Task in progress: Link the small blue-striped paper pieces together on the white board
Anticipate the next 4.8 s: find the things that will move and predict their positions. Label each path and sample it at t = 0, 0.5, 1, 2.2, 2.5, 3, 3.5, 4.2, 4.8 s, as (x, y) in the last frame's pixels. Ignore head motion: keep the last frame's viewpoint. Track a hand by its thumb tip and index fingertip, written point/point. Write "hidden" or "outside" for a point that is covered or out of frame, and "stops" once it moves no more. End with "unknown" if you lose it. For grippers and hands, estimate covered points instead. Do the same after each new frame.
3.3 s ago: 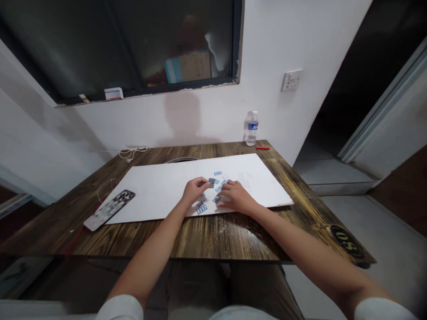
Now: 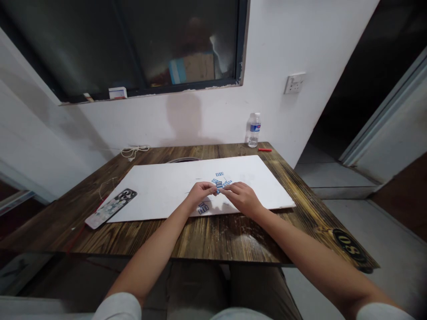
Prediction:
stack of blue-striped paper pieces: (219, 186) (212, 181) (211, 180) (211, 181) (213, 183) (219, 189) (219, 190) (218, 186) (212, 181)
blue-striped paper piece: (202, 205) (202, 205) (202, 205) (210, 202) (217, 190) hidden hidden hidden hidden
left hand: (218, 188)/(217, 193) (213, 182)/(211, 185) (211, 181)/(210, 185) (211, 182)/(210, 185) (214, 184)/(212, 188) (218, 190)/(215, 194) (219, 192)/(217, 195) (218, 190)/(216, 190) (214, 184)/(210, 184)
right hand: (226, 194)/(219, 191) (214, 205)/(211, 200) (207, 216)/(209, 215) (213, 206)/(211, 206) (222, 194)/(214, 192) (223, 190)/(218, 185) (219, 191)/(221, 190) (226, 183)/(226, 184) (232, 187)/(238, 186)

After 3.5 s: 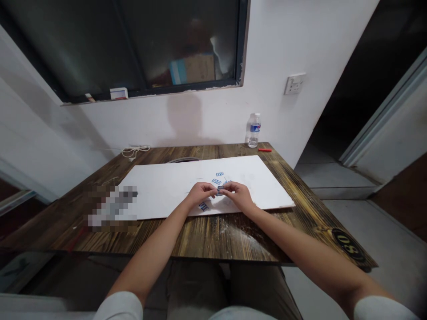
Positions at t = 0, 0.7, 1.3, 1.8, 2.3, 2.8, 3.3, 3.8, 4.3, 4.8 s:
stack of blue-striped paper pieces: (220, 190) (218, 186) (212, 181) (212, 182) (214, 183) (221, 191) (221, 192) (220, 191) (210, 179) (210, 179)
blue-striped paper piece: hidden hidden (235, 186) (235, 184) (225, 187) (221, 193) hidden hidden hidden hidden
left hand: (219, 192)/(217, 194) (218, 190)/(216, 190) (214, 183)/(210, 184) (214, 184)/(210, 184) (216, 186)/(212, 187) (221, 195)/(218, 195) (220, 195)/(218, 195) (220, 193)/(217, 194) (210, 180)/(208, 181) (210, 180)/(208, 181)
right hand: (220, 190)/(221, 190) (226, 183)/(226, 183) (232, 187)/(238, 186) (233, 187)/(233, 183) (227, 184)/(229, 185) (222, 189)/(224, 186) (222, 189)/(222, 188) (223, 188)/(222, 188) (230, 190)/(225, 180) (230, 190)/(227, 186)

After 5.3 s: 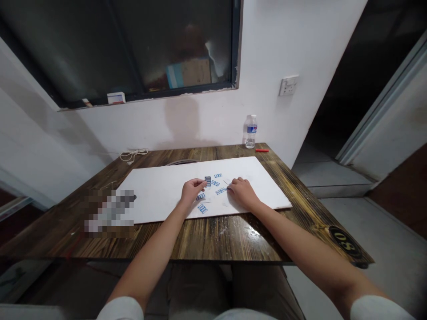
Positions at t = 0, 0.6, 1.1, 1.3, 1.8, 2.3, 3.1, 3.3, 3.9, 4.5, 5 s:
blue-striped paper piece: (228, 189) (227, 188) (228, 189) (229, 190) (232, 193) (231, 194) (239, 207) (238, 210) (217, 185) (209, 187) hidden
right hand: (229, 189)/(229, 191) (232, 189)/(232, 192) (230, 188)/(232, 190) (233, 191)/(233, 192) (234, 196)/(230, 191) (235, 211)/(228, 196) (239, 215)/(236, 214) (240, 211)/(239, 212) (219, 186)/(216, 185) (216, 191)/(211, 193) (216, 189)/(211, 190)

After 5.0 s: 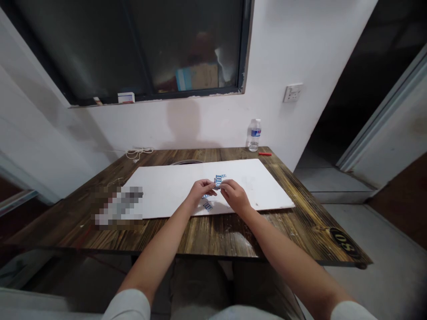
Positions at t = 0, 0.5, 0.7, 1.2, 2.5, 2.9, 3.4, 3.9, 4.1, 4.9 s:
blue-striped paper piece: (207, 205) (207, 205) (207, 205) (207, 205) (216, 181) hidden hidden hidden hidden hidden
left hand: (217, 185)/(214, 187) (216, 184)/(213, 187) (216, 184)/(214, 186) (211, 180)/(209, 182) (216, 184)/(212, 187) (216, 185)/(213, 187) (216, 185)/(213, 186) (216, 186)/(215, 188) (212, 190)/(209, 190) (205, 196)/(203, 195)
right hand: (223, 188)/(218, 189) (223, 189)/(214, 188) (222, 190)/(214, 189) (208, 213)/(206, 202) (223, 185)/(217, 181) (221, 187)/(215, 184) (220, 187)/(214, 185) (219, 183)/(220, 186) stops

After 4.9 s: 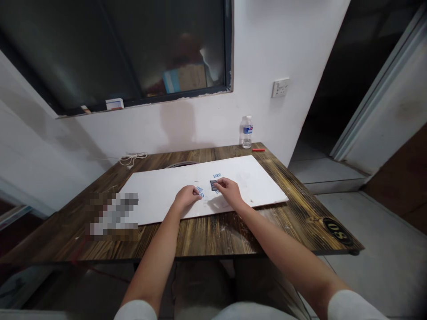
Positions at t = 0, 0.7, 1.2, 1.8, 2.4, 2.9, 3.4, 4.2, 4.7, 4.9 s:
stack of blue-striped paper pieces: (214, 185) (215, 185) (212, 187) (214, 184) (214, 183) (214, 184) (211, 188) (225, 174) (230, 170) (231, 168)
blue-striped paper piece: (199, 190) (206, 186) (210, 188) hidden hidden hidden hidden hidden hidden hidden
blue-striped paper piece: (201, 196) (201, 196) (201, 196) (201, 196) (198, 189) (203, 185) (209, 190) hidden hidden hidden
left hand: (201, 198)/(198, 196) (208, 186)/(205, 186) (212, 186)/(208, 189) (199, 179)/(197, 181) (200, 191)/(198, 187) (202, 182)/(202, 181) (210, 187)/(205, 184) (203, 184)/(202, 184) (214, 192)/(215, 190) (213, 188)/(214, 190)
right hand: (214, 184)/(215, 185) (215, 183)/(216, 185) (210, 186)/(213, 188) (214, 182)/(215, 185) (215, 182)/(215, 184) (215, 183)/(216, 184) (211, 187)/(213, 189) (226, 172)/(226, 174) (232, 168)/(231, 170) (234, 167)/(233, 168)

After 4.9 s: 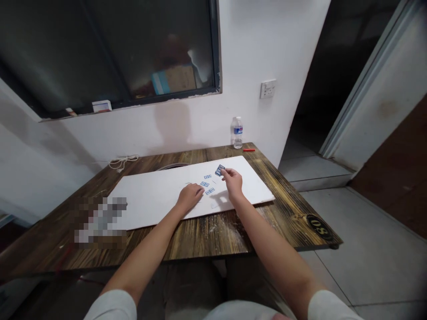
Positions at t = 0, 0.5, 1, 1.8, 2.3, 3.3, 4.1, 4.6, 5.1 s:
stack of blue-striped paper pieces: (220, 171) (219, 169) (218, 169) (214, 174) (212, 179) (212, 179) (213, 179) (212, 181) (210, 182)
blue-striped paper piece: (205, 184) (205, 184) (205, 184) (205, 184) (205, 184) (205, 184) (202, 183) (199, 176) (208, 182)
left hand: (203, 191)/(205, 193) (204, 176)/(206, 177) (208, 176)/(208, 179) (206, 177)/(205, 178) (206, 180)/(202, 179) (201, 179)/(199, 179) (204, 185)/(203, 186) (201, 181)/(200, 181) (210, 187)/(206, 184)
right hand: (222, 169)/(222, 171) (222, 167)/(221, 170) (220, 168)/(220, 170) (214, 173)/(214, 175) (212, 178)/(212, 180) stops

